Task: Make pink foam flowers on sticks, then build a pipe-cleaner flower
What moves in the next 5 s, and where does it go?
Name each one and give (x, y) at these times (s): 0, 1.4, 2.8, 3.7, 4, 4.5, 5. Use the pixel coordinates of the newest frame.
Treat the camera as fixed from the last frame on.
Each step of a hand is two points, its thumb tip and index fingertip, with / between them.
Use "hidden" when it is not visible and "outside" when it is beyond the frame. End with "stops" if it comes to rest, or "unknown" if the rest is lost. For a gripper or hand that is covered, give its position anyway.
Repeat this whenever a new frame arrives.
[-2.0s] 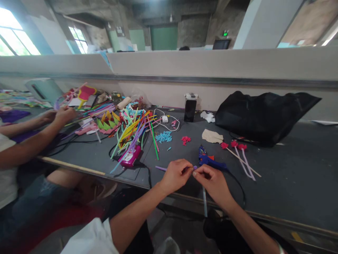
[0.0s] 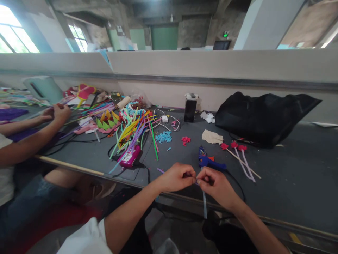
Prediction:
purple pipe cleaner: (182, 177) (192, 163) (178, 165) (193, 163) (196, 164) (182, 164) (196, 176)
left hand: (195, 181)/(195, 181) (195, 166)/(195, 167) (199, 173)/(193, 171) (197, 165)/(193, 170) (199, 165)/(194, 171) (197, 168)/(200, 166) (198, 175)/(196, 177)
right hand: (199, 180)/(199, 183) (196, 162)/(201, 166) (197, 168)/(203, 171) (196, 168)/(200, 173) (198, 168)/(201, 173) (201, 164)/(206, 169) (199, 174)/(204, 178)

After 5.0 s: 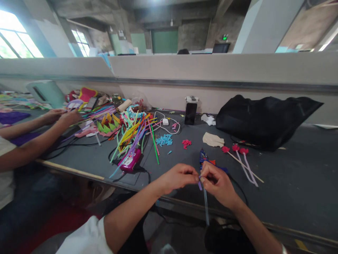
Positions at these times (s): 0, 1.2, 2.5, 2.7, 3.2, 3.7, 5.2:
purple pipe cleaner: (198, 181) (199, 172) (189, 173) (199, 178) (187, 173) (189, 172) (190, 174)
left hand: (200, 180)/(197, 182) (202, 174)/(197, 179) (201, 174)/(199, 177) (204, 174)/(198, 179) (198, 175)/(201, 172) (204, 176)/(198, 179) (203, 181)/(199, 182)
right hand: (201, 178)/(205, 183) (200, 176)/(204, 180) (202, 175)/(206, 179) (201, 176)/(205, 179) (202, 171)/(208, 175) (202, 175)/(206, 178) (201, 177)/(206, 181)

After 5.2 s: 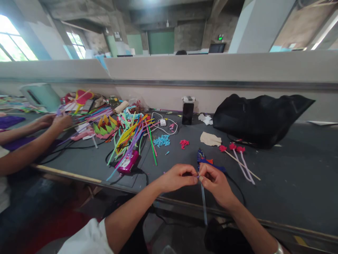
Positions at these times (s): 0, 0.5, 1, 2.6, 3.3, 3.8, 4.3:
purple pipe cleaner: (187, 174) (191, 173) (187, 172) (188, 173) (178, 189) (179, 195) (194, 171)
left hand: (200, 181)/(196, 182) (196, 177)/(198, 173) (196, 175)/(199, 176) (197, 174)/(200, 174) (202, 173)/(195, 176) (199, 179)/(194, 178) (197, 172)/(199, 172)

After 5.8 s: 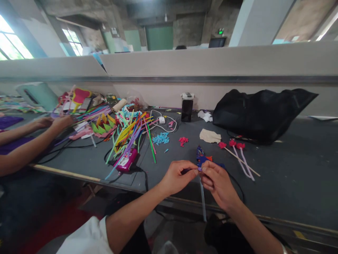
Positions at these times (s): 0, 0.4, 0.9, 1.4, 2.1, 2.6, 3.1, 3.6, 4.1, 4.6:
purple pipe cleaner: (199, 169) (200, 170) (199, 172) (198, 175) (199, 174) (200, 173) (199, 174) (199, 174) (199, 174) (199, 177)
left hand: (199, 171)/(201, 173) (200, 172)/(201, 174) (200, 174)/(200, 177) (200, 178)/(200, 180) (200, 176)/(199, 179) (201, 176)/(200, 179) (201, 177)/(200, 180) (200, 176)/(200, 179) (201, 176)/(201, 179) (203, 179)/(200, 182)
right hand: (200, 168)/(206, 174) (201, 169)/(205, 175) (200, 172)/(205, 179) (199, 175)/(205, 183) (199, 173)/(205, 180) (199, 172)/(205, 179) (199, 174)/(205, 181) (200, 173)/(205, 180) (200, 173)/(205, 180) (200, 178)/(208, 184)

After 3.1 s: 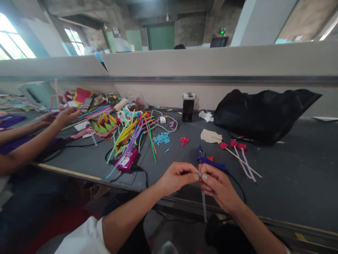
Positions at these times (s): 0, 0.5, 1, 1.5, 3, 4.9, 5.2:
purple pipe cleaner: (200, 174) (200, 174) (200, 174) (200, 177) outside hidden hidden
left hand: (202, 178)/(201, 180) (201, 176)/(200, 179) (202, 176)/(201, 179) (204, 179)/(201, 183) outside (196, 243)/(186, 245) (191, 231)/(184, 233)
right hand: (200, 174)/(206, 181) (200, 173)/(206, 181) (201, 173)/(206, 181) (201, 178)/(208, 185) outside (194, 231)/(195, 243) (191, 222)/(191, 235)

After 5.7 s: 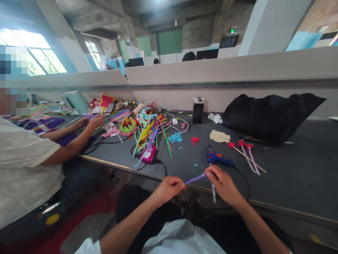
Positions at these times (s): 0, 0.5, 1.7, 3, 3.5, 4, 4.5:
purple pipe cleaner: (194, 179) (188, 173) (182, 162) stops
orange pipe cleaner: hidden hidden (149, 105) (205, 165) (206, 168) (199, 155) (203, 166)
left hand: (189, 183)/(186, 191) (182, 184)/(180, 192) (147, 115)/(148, 116) (205, 169)/(203, 172) (207, 171)/(208, 173) (199, 159)/(201, 158) (204, 163)/(207, 161)
right hand: (208, 171)/(207, 178) (202, 160)/(202, 165) (210, 188)/(207, 183) (207, 164)/(203, 166) (215, 160)/(211, 162) (218, 164)/(215, 167) (205, 178)/(205, 185)

